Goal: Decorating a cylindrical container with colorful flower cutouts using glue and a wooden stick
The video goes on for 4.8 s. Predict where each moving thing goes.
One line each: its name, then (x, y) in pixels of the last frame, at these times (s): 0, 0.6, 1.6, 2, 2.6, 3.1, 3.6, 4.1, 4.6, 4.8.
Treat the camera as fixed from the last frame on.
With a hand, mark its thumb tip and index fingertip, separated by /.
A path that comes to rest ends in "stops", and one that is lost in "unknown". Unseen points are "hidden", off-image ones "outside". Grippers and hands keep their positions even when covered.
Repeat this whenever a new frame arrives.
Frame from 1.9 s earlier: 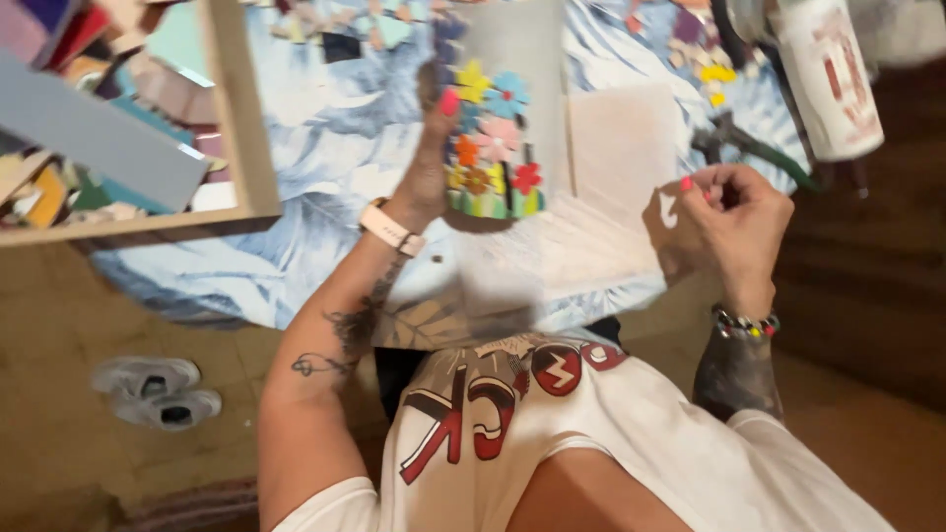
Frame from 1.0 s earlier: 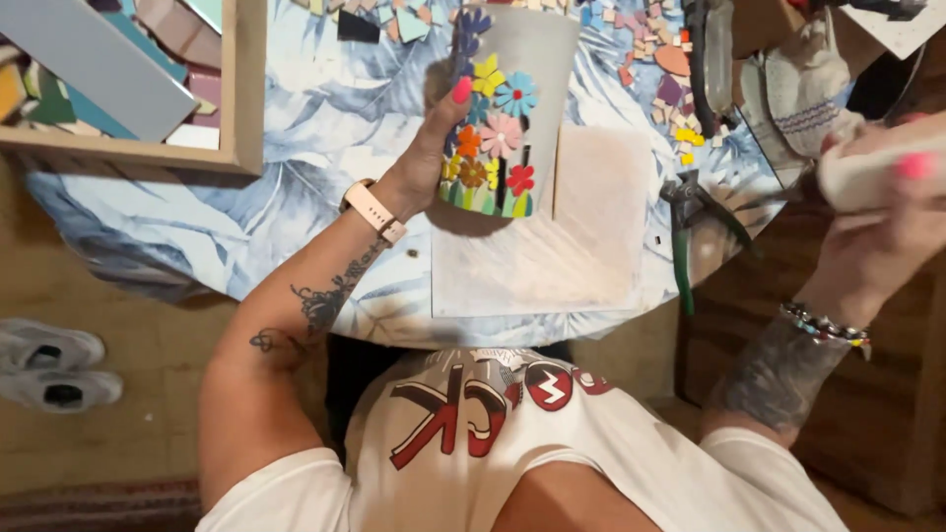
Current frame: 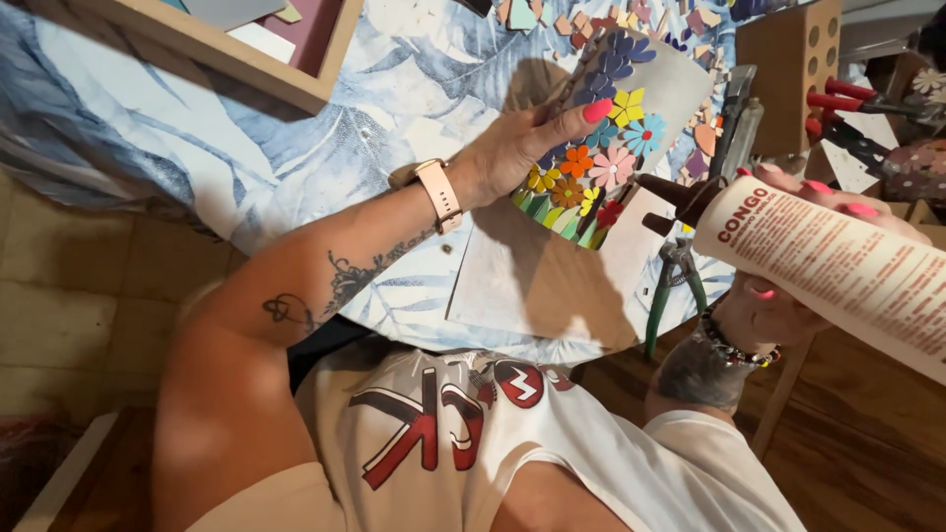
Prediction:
gray cylindrical container with flowers: (612, 134) (612, 133) (609, 145) (593, 130) (592, 132) (595, 134) (603, 134) (601, 134) (604, 131) (609, 132)
white glue bottle: (828, 263) (821, 262) hidden hidden (748, 243) stops
tiny black tile piece: (649, 284) (649, 284) (649, 284) (649, 284) (648, 282) (646, 281) (665, 261) (645, 178) (635, 165) (634, 165)
left hand: (588, 124)/(605, 111) (588, 123)/(609, 113) (602, 110)/(623, 116) (575, 97)/(595, 83) (576, 93)/(598, 77) (578, 93)/(605, 77) (573, 90)/(602, 109) (582, 105)/(567, 79) (578, 107)/(572, 93) (585, 107)/(580, 92)
right hand: (812, 243)/(777, 171) (789, 302)/(848, 209) unknown

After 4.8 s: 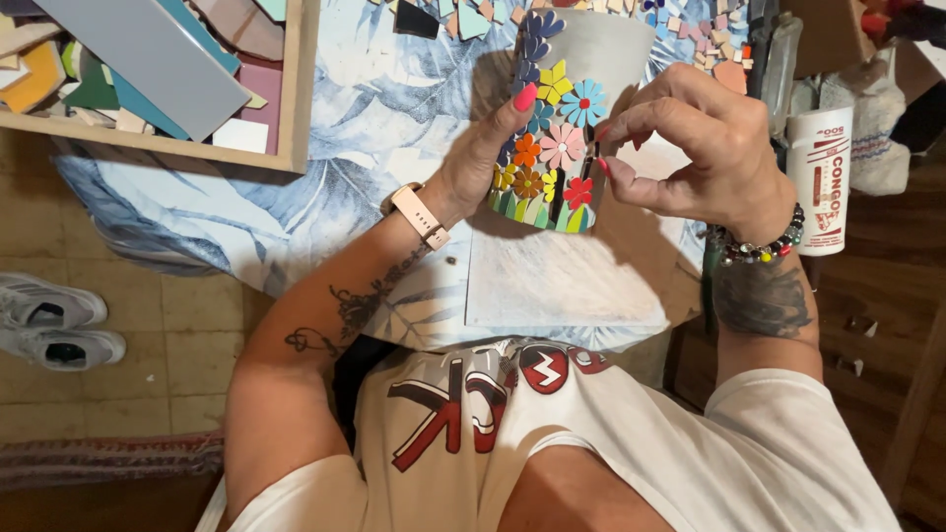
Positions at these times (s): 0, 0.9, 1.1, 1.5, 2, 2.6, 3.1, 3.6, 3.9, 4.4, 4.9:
thin wooden stick: (616, 152) (616, 152) (616, 152) (616, 152) (616, 152) (616, 152) (616, 152) (616, 152) (644, 112) (902, 231) (798, 200)
left hand: (521, 110)/(543, 84) (525, 108)/(546, 84) (527, 110)/(547, 85) (523, 109)/(555, 92) (524, 110)/(558, 94) (523, 112)/(551, 85) (522, 113)/(554, 89) (537, 122)/(572, 105) (535, 126)/(573, 115) (535, 112)/(570, 105) (539, 106)/(580, 107)
right hand: (602, 150)/(607, 134) (608, 155)/(616, 140) (622, 164)/(618, 151) (634, 150)/(609, 150) (634, 147)/(609, 144) (634, 154)/(606, 153) (641, 149)/(652, 154) (628, 174)/(638, 189) (635, 187)/(645, 198) (913, 198)/(873, 208) (720, 166)/(688, 159)

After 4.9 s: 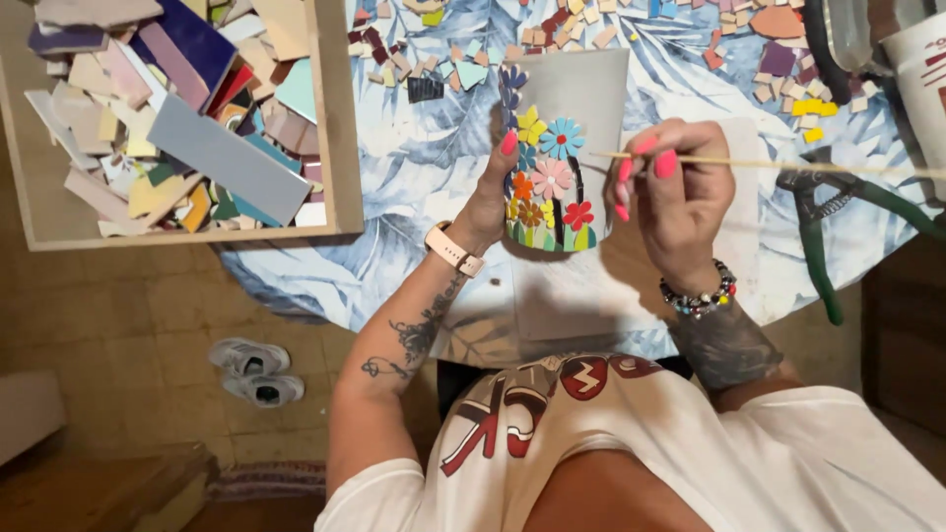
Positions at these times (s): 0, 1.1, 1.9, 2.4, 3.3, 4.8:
thin wooden stick: (783, 164) (688, 332) (682, 341) (692, 341) (821, 146) (813, 136)
left hand: (513, 139)/(566, 124) (519, 145)/(535, 106) (519, 147)/(544, 110) (517, 147)/(545, 113) (510, 141)/(567, 126) (507, 142)/(558, 124)
right hand: (680, 152)/(654, 151) (604, 228)/(593, 210) (594, 234)/(585, 207) (596, 235)/(589, 210) (782, 174)/(719, 222) (739, 165)/(688, 186)

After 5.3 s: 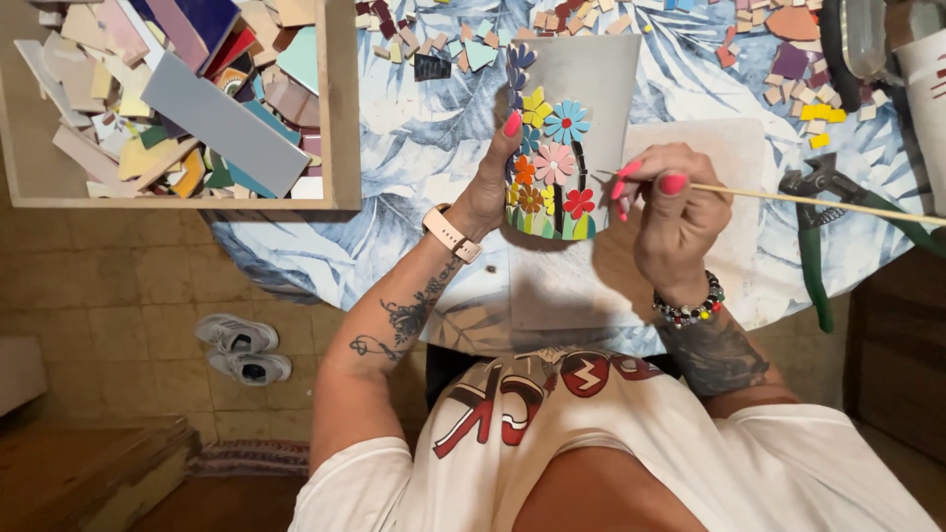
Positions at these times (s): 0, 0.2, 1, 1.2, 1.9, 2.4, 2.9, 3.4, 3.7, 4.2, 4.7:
thin wooden stick: (791, 198) (786, 203) (777, 207) (776, 208) (779, 237) (778, 245) (811, 205) (845, 188) (812, 240) (824, 291) (818, 305)
left hand: (513, 119)/(567, 105) (512, 119)/(568, 106) (513, 123)/(570, 111) (516, 122)/(572, 108) (516, 118)/(573, 106) (517, 118)/(571, 110) (518, 120)/(576, 111) (518, 132)/(569, 105) (518, 133)/(571, 109) (524, 139)/(577, 118) (525, 138)/(576, 116)
right hand: (685, 175)/(640, 176) (667, 177)/(627, 178) (653, 178)/(619, 173) (655, 175)/(618, 175) (655, 186)/(619, 181) (648, 185)/(614, 176) (722, 193)/(662, 188) (738, 188)/(676, 188) (669, 191)/(639, 183) (650, 202)/(624, 193) (644, 208)/(617, 195)

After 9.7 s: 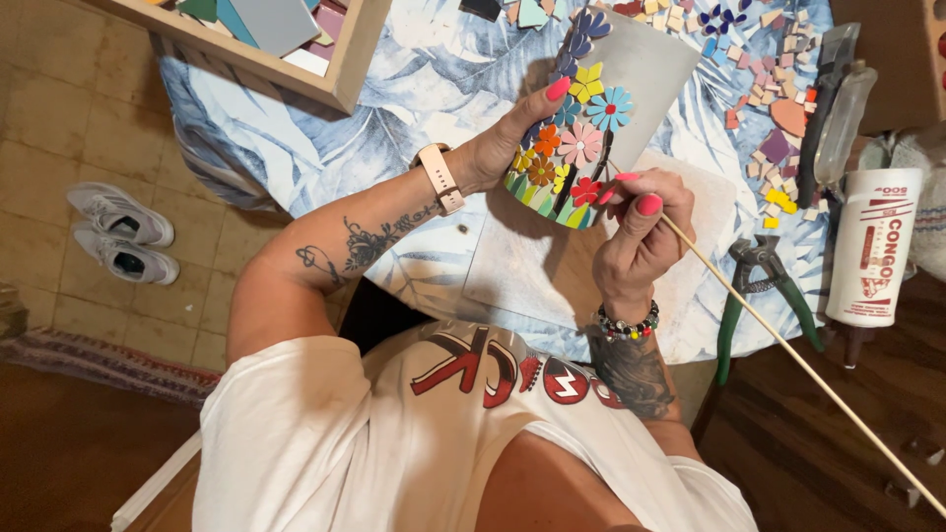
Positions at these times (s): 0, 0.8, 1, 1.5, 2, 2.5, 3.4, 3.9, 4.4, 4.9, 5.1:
gray cylindrical container with flowers: (599, 115) (597, 115) (597, 115) (599, 116) (600, 114) (596, 127) (594, 113) (589, 108) (550, 49) (558, 66) (544, 97)
thin wooden stick: (774, 334) (773, 333) (770, 339) (754, 343) (753, 339) (811, 191) (868, 186) (865, 183) outside hidden hidden
left hand: (556, 96)/(605, 102) (554, 95)/(603, 103) (557, 94)/(603, 103) (558, 95)/(604, 104) (559, 94)/(605, 104) (561, 102)/(603, 110) (559, 93)/(608, 98) (551, 89)/(598, 87) (514, 46)/(542, 14) (500, 47)/(520, 44) (490, 52)/(533, 16)
right hand: (652, 198)/(628, 184) (651, 200)/(625, 182) (654, 199)/(629, 182) (649, 196)/(627, 176) (649, 196)/(627, 173) (762, 189)/(726, 175) (743, 138)/(710, 143) (772, 160)/(714, 147) (750, 154)/(759, 120) (826, 46)/(797, 16) outside

